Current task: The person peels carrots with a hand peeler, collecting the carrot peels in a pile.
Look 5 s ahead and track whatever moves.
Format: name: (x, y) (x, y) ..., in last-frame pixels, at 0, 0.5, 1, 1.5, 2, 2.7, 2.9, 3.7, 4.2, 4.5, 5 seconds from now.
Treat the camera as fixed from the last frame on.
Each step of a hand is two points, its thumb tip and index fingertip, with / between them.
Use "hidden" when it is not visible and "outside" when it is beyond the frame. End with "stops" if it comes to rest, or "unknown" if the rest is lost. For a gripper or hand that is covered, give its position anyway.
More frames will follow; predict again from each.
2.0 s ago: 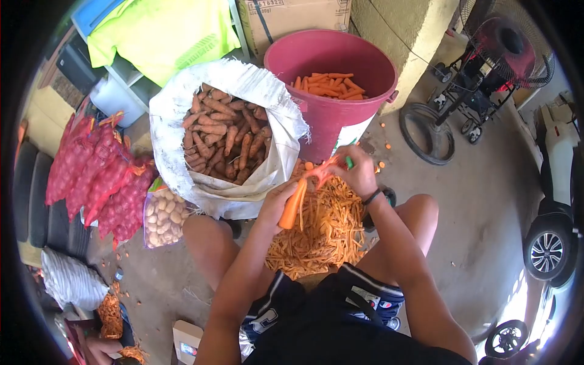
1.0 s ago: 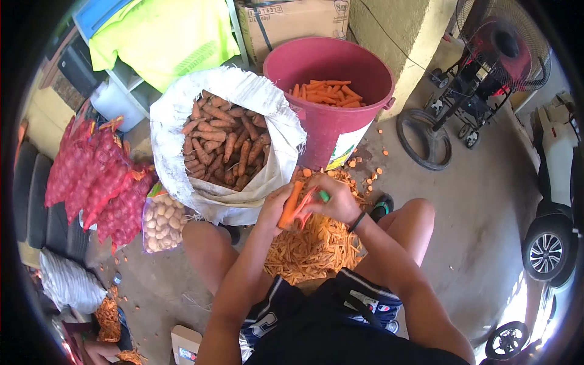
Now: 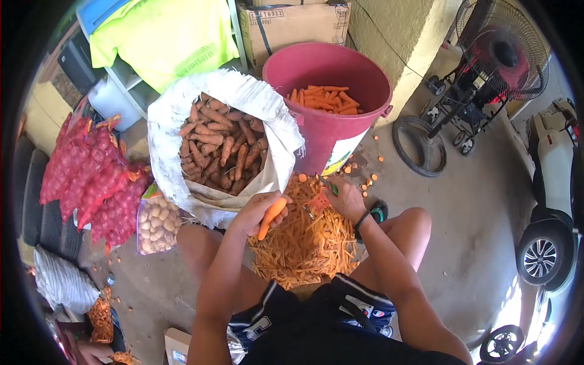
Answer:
orange-red hand peeler: (318, 200) (302, 214) (305, 220) (320, 247) (319, 233) (322, 210) (321, 194) (290, 207) (298, 201) (324, 161) (307, 185)
green-handled knife: (332, 187) (311, 199) (308, 201) (315, 206) (320, 211) (334, 192) (341, 178) (311, 182) (321, 175) (349, 140) (330, 162)
carrot: (271, 216) (288, 196) (293, 203) (277, 194) (328, 80) hidden hidden hidden hidden hidden hidden
carrot: hidden hidden hidden hidden hidden (251, 156) (261, 173) (281, 201) (287, 205) (270, 216) (285, 209)
left hand: (278, 193)/(288, 203) (300, 201)/(295, 190) (305, 207)/(301, 202) (297, 181)/(293, 192) (247, 159)/(242, 158) (245, 155)/(247, 154) (261, 164)/(267, 159) (276, 190)/(290, 186) (287, 190)/(299, 188) (266, 199)/(278, 199) (283, 192)/(295, 192)
right hand: (326, 191)/(327, 181) (309, 202)/(310, 195) (309, 207)/(312, 200) (319, 235)/(323, 230) (321, 220)/(320, 210) (328, 198)/(329, 188) (330, 184)/(332, 176) (297, 191)/(296, 181) (306, 184)/(305, 173) (333, 148)/(336, 139) (312, 172)/(312, 162)

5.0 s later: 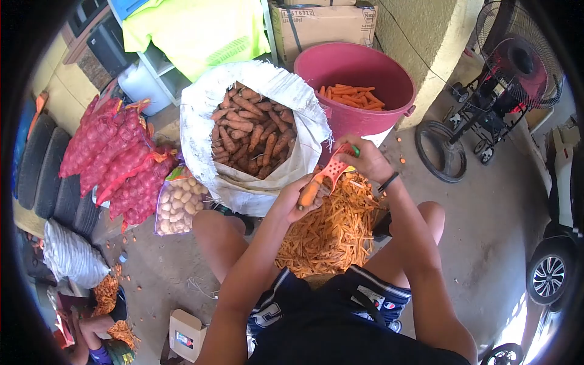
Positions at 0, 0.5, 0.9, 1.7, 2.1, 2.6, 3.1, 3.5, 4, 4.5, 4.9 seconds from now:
orange-red hand peeler: (333, 170) (349, 152) (319, 188) (338, 165) (333, 181) (342, 171) (324, 194) (324, 195) (344, 172) (324, 198) (320, 199)
green-handled knife: (355, 150) (374, 135) (341, 165) (364, 150) (355, 166) (368, 161) (344, 183) (346, 183) (371, 162) (344, 187) (343, 187)
left hand: (309, 176)/(320, 176) (309, 179)/(321, 180) (311, 174)/(324, 174) (311, 179)/(322, 180) (313, 183)/(322, 184) (314, 182)/(322, 184) (315, 180)/(322, 179) (314, 181)/(322, 181) (314, 187)/(321, 189) (314, 182)/(319, 181) (314, 181)/(321, 181)
right hand: (338, 157)/(339, 148) (357, 141)/(359, 133) (325, 175)/(326, 160) (343, 162)/(349, 145) (338, 177)/(345, 157) (348, 169)/(358, 154) (328, 191)/(335, 171) (331, 187)/(338, 169) (349, 171)/(358, 156) (328, 195)/(336, 175) (330, 191)/(337, 172)

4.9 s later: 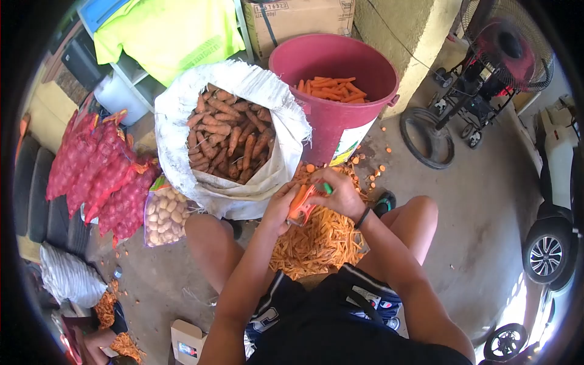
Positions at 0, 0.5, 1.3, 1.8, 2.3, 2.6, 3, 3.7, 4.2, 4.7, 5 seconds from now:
orange-red hand peeler: (304, 203) (320, 177) (310, 212) (318, 208) (314, 215) (310, 210) (307, 211) (417, 269) (508, 319) (334, 170) (321, 185)
green-handled knife: (327, 188) (348, 164) (315, 192) (324, 185) (321, 191) (319, 189) (314, 190) (412, 220) (498, 296) (361, 151) (336, 169)
carrot: (297, 200) (294, 205) (302, 196) (301, 197) (315, 200) (306, 193) (298, 191) (305, 85) hidden hidden hidden
carrot: hidden hidden hidden hidden hidden hidden hidden hidden (269, 145) (258, 152) (282, 183)
left hand: (296, 183)/(304, 182) (293, 188)/(301, 190) (313, 197)/(308, 192) (296, 189)/(299, 179) (317, 195)/(317, 193) (301, 186)/(303, 186) (304, 188)/(302, 188) (280, 94)/(285, 93) (273, 148)/(271, 137) (247, 158)/(246, 144) (277, 179)/(285, 166)
right hand: (314, 193)/(319, 173) (324, 177)/(334, 159) (313, 197)/(312, 188) (322, 191)/(323, 187) (317, 194)/(318, 184) (318, 191)/(320, 184) (313, 195)/(315, 186) (440, 241)/(402, 244) (519, 318)/(522, 318) (343, 150)/(341, 148) (326, 171)/(327, 167)

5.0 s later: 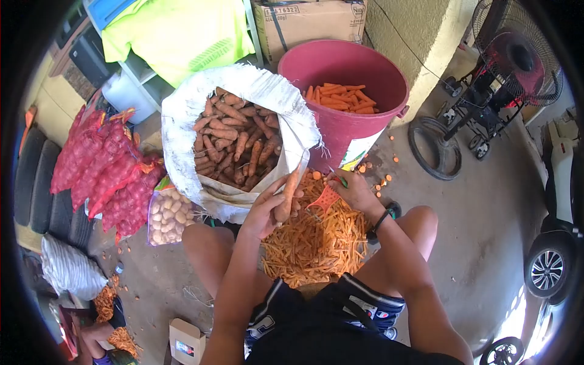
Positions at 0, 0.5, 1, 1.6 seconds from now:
orange-red hand peeler: (327, 197) (316, 213) (324, 219) (316, 204)
green-handled knife: (342, 182) (325, 195) (331, 200) (338, 188)
carrot: (287, 194) (303, 193) (302, 202) (308, 199)
left hand: (282, 190)/(290, 177) (313, 192)/(311, 192) (304, 192)/(307, 184) (306, 192)/(314, 186)
right hand: (332, 183)/(333, 178) (322, 197)/(322, 191) (327, 210)/(332, 197) (324, 199)/(328, 180)

